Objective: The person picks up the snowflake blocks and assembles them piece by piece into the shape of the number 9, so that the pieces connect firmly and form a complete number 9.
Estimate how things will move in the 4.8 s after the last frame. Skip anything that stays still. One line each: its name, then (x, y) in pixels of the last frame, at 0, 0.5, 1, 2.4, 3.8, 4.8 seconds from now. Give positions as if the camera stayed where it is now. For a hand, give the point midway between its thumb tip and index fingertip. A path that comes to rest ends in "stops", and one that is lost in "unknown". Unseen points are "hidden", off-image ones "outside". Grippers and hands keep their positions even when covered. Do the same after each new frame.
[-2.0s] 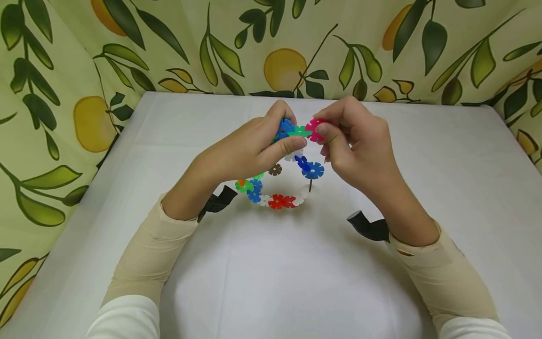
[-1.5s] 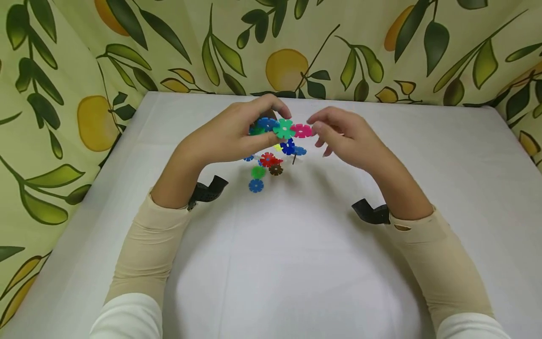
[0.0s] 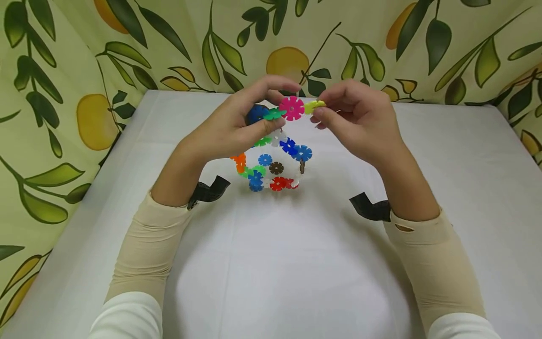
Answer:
multicolored snowflake block assembly: (271, 151) (276, 157) (272, 163) (272, 166) (267, 168) (264, 171)
yellow snowflake block: (314, 106) (323, 108) (315, 119) (305, 123) (291, 129) (296, 137)
brown snowflake block: (276, 168) (276, 168) (276, 168) (276, 168) hidden (314, 132)
left hand: (293, 107) (300, 109) (305, 118) (303, 123) (295, 133) (302, 143)
right hand: (320, 108) (330, 107) (323, 118) (313, 121) (289, 186) (321, 131)

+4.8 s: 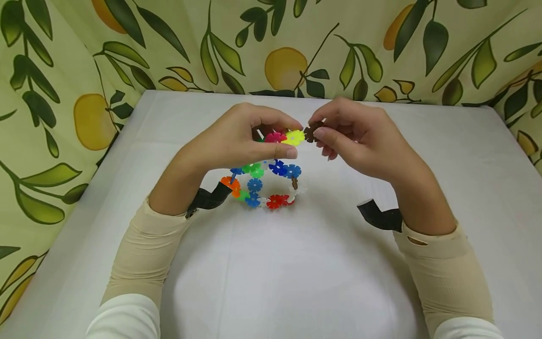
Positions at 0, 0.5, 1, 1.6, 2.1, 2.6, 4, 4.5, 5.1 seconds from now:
multicolored snowflake block assembly: (263, 171) (262, 171) (261, 172) (253, 168) (249, 170) (252, 173) (254, 162) (256, 164) (261, 166)
yellow snowflake block: (294, 137) (293, 138) (291, 141) (280, 137) (268, 141) (267, 148) (277, 121) (280, 124) (285, 127)
brown snowflake block: (313, 132) (312, 131) (308, 134) (292, 133) (284, 137) (285, 145) (289, 115) (294, 116) (295, 121)
light green snowflake block: (257, 171) (257, 171) (257, 171) (257, 171) hidden hidden (314, 129) stops
left hand: (300, 143) (299, 144) (298, 146) (288, 143) (276, 147) (276, 154) (287, 124) (290, 124) (291, 123)
right hand: (319, 132) (317, 133) (311, 133) (295, 131) (281, 170) (265, 175) (321, 133) (321, 126) (323, 128)

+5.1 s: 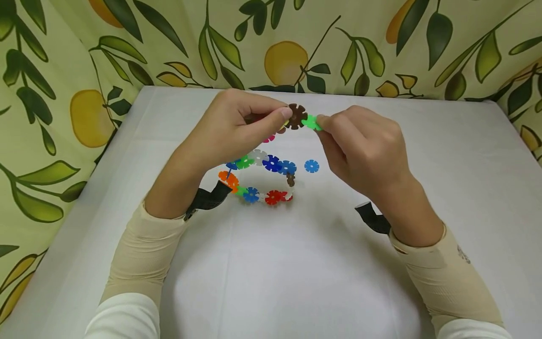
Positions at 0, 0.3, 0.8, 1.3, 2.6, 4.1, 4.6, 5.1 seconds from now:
multicolored snowflake block assembly: (261, 163) (259, 164) (268, 162) (270, 161) (290, 158) (290, 160) (292, 159) (285, 153)
yellow snowflake block: (285, 123) (280, 123) (271, 123) (271, 119) hidden hidden (278, 130) hidden
brown snowflake block: (296, 117) (297, 118) (284, 116) (282, 110) (293, 113) (294, 122) (286, 119) hidden
light green snowflake block: (312, 122) (309, 126) (300, 119) (299, 115) (315, 113) (318, 123) (308, 119) (284, 100)
blue snowflake block: (312, 166) (312, 166) (312, 166) (312, 165) (345, 112) (334, 117) (329, 113) (301, 90)
left hand: (292, 119) (297, 121) (286, 100) (298, 108) (306, 111) (318, 127) (317, 122) (297, 99)
right hand: (325, 124) (324, 129) (326, 132) (317, 174) (349, 106) (338, 107) (329, 107) (346, 151)

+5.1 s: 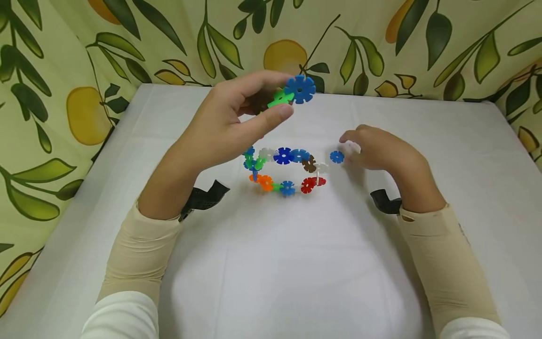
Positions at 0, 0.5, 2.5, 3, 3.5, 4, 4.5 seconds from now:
multicolored snowflake block assembly: (283, 153) (283, 150) hidden (286, 178) (290, 169) (304, 156) hidden
yellow snowflake block: hidden hidden hidden hidden (282, 132) (313, 109) hidden
brown snowflake block: hidden hidden hidden hidden (293, 118) (323, 99) hidden
light green snowflake block: (282, 99) (281, 96) hidden (305, 132) (311, 116) (338, 97) hidden
blue snowflake block: (300, 89) (299, 87) hidden (324, 125) (333, 109) (355, 95) hidden
blue snowflake block: (337, 156) (337, 158) hidden hidden hidden (380, 89) hidden
right hand: (345, 151) (342, 160) (359, 106) (362, 115) (360, 101) (376, 87) unknown

